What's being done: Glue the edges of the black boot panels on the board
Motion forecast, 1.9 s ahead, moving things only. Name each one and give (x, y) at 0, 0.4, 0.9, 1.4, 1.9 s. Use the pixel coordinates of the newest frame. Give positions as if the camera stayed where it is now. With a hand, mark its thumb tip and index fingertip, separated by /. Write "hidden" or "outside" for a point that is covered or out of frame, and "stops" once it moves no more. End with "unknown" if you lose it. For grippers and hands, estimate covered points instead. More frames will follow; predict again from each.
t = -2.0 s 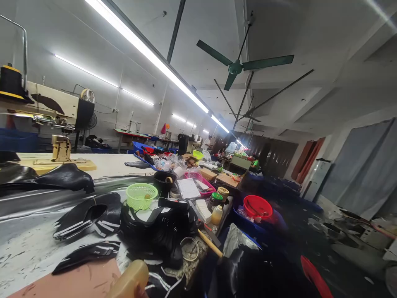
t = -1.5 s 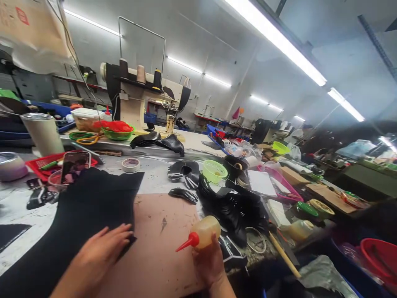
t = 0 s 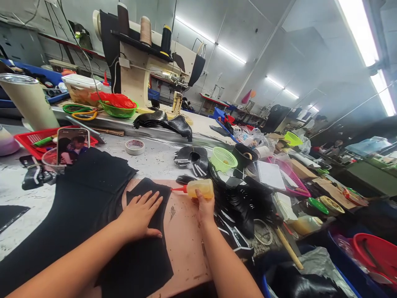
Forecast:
glue squeeze bottle with red nozzle: (198, 189) (198, 189) (197, 194) (196, 202) (198, 215)
black boot panel: (140, 240) (140, 241) (140, 245) (140, 249) hidden
left hand: (158, 233)/(161, 198) (158, 234)/(162, 198) (159, 234)/(162, 198) (157, 245)/(162, 198) unknown
right hand: (197, 187)/(202, 187) (196, 188)/(201, 187) (195, 193)/(198, 191) (195, 202)/(197, 199) (197, 216)/(200, 210)

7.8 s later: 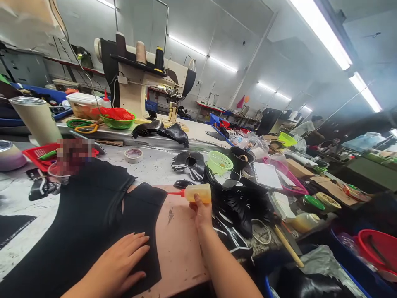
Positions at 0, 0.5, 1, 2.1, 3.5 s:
glue squeeze bottle with red nozzle: (197, 194) (192, 194) (192, 194) (188, 218) (213, 238)
black boot panel: (136, 236) (138, 234) (138, 228) (136, 245) (133, 252)
left hand: (139, 270)/(148, 250) (141, 270)/(148, 251) (143, 271)/(148, 250) (143, 267)/(148, 253) (145, 238)/(150, 239)
right hand: (193, 194)/(198, 192) (189, 193)/(197, 191) (189, 193)/(198, 191) (186, 217)/(189, 215) (221, 235)/(209, 238)

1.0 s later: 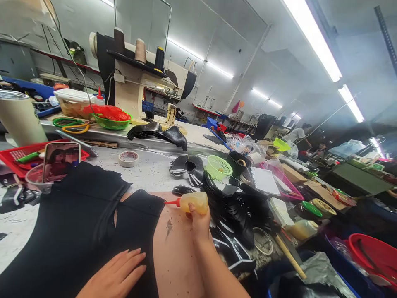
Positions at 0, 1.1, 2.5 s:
glue squeeze bottle with red nozzle: (193, 203) (190, 231) (219, 254)
black boot panel: (133, 244) (130, 264) (127, 275)
left hand: (138, 297)/(145, 271) (138, 291)/(145, 274) (141, 256)/(146, 256)
right hand: (191, 202)/(199, 199) (189, 231)/(190, 227) (228, 251)/(213, 253)

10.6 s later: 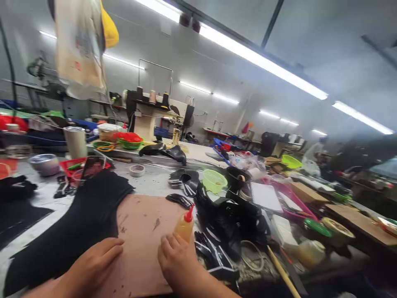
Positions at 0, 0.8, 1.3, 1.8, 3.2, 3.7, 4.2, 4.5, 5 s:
glue squeeze bottle with red nozzle: (184, 229) (235, 248) (208, 229) (184, 201) (177, 185) (188, 186) (191, 197) (185, 199) (183, 200)
black boot panel: (78, 223) (82, 228) (126, 239) (128, 236) hidden hidden hidden (132, 230) (130, 234)
left hand: (112, 253)/(121, 251) (97, 225)/(104, 218) (130, 263)/(133, 259) (145, 232)/(156, 211) unknown
right hand: (164, 256)/(161, 254) (241, 243)/(236, 230) (209, 228)/(208, 222) (179, 202)/(186, 203) (168, 188)/(178, 178) (188, 184)/(192, 185) (185, 197)/(190, 198) (181, 198)/(186, 199) (178, 200)/(184, 200)

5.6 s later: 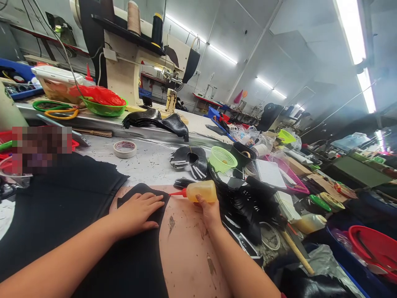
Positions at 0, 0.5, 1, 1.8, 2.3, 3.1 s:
glue squeeze bottle with red nozzle: (200, 192) (201, 193) (200, 195) (199, 204) (199, 217) (207, 239)
black boot panel: (135, 248) (134, 249) (135, 254) (132, 262) (129, 270) (131, 270)
left hand: (154, 225)/(162, 205) (154, 224)/(162, 205) (155, 224)/(164, 205) (155, 224)/(165, 205) (151, 242)/(165, 205) (153, 241)/(166, 203)
right hand: (197, 193)/(200, 189) (197, 193)/(200, 190) (196, 195)/(198, 193) (196, 206)/(199, 202) (196, 219)/(198, 212) (204, 246)/(207, 232)

